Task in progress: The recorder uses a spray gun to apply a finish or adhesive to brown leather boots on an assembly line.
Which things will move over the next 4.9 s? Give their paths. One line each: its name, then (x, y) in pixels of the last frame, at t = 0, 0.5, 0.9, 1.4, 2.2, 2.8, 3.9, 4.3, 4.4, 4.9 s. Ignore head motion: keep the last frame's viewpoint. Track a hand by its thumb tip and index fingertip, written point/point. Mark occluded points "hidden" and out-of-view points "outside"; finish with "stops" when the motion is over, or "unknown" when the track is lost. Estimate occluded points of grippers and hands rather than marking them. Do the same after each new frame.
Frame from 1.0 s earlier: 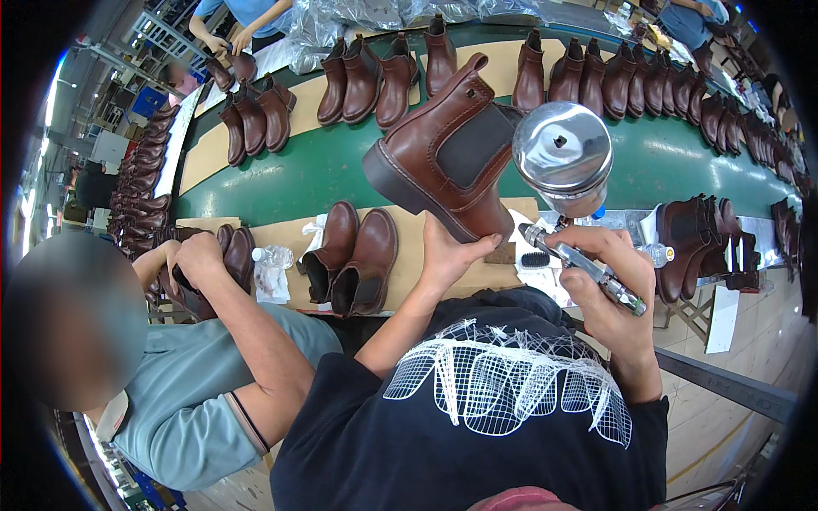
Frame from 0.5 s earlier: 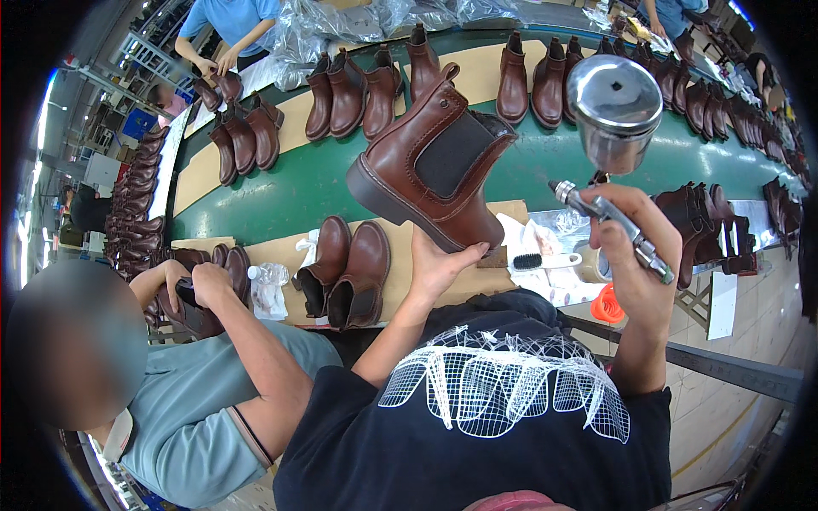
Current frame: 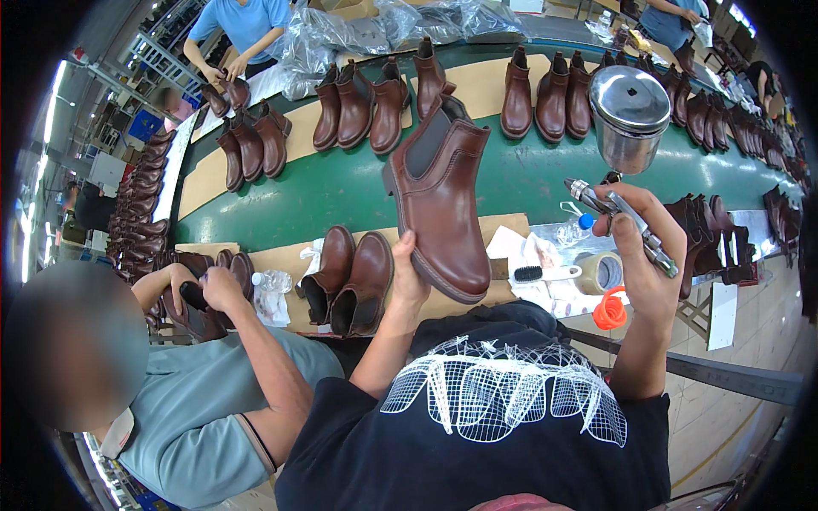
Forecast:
brown leather ankle boot: (438, 198) (450, 216) (451, 213) (452, 204) (456, 226) (437, 216) (427, 200) (426, 191) (423, 182) (425, 166)
metal spray gun with cup: (620, 179) (608, 177) (612, 196) (574, 248) (616, 207) (568, 223) (556, 215) (565, 214) (539, 226) (477, 244)
left hand: (411, 230)/(433, 209) (401, 222)/(453, 214) (412, 227)/(458, 226) (413, 231)/(456, 229) (411, 239)/(455, 237) (389, 223)/(441, 213) (398, 241)/(427, 217) (411, 245)/(424, 214) (423, 247)/(416, 207) (439, 232)/(402, 192)
right hand: (610, 215)/(605, 194) (595, 217)/(591, 194) (599, 242)/(596, 218) (565, 295)/(566, 265) (604, 240)/(598, 218) (573, 267)/(566, 239) (572, 255)/(566, 228) (580, 252)/(573, 225) (563, 269)/(559, 240) (532, 292)/(525, 259)

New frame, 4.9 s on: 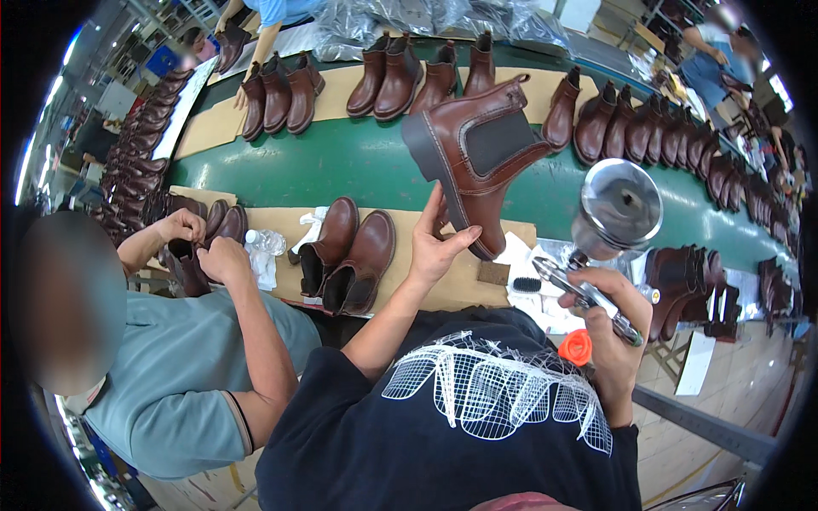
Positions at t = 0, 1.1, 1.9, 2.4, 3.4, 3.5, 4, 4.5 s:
brown leather ankle boot: (476, 160) (467, 183) (477, 199) (472, 203) (478, 225) (478, 223) (491, 223) (486, 224)
metal spray gun with cup: (598, 258) (642, 295) (612, 303) (618, 284) (613, 278) stops
small brown rubbing block: (493, 272) (493, 272) hidden hidden hidden (529, 263) (526, 281) (524, 299)
left hand: (475, 228)/(444, 180) (463, 229)/(459, 211) (481, 249)/(470, 228) (473, 258)/(464, 230) (493, 307)/(457, 251) (495, 306)/(456, 250) (505, 310)/(462, 248) (502, 310)/(459, 253)
right hand: (583, 308)/(578, 276) (617, 311)/(623, 300) (604, 307)/(616, 300) (587, 309)/(619, 300) (512, 281)/(515, 266) (531, 275)/(537, 258) (519, 293)/(532, 271) (520, 306)/(525, 285)

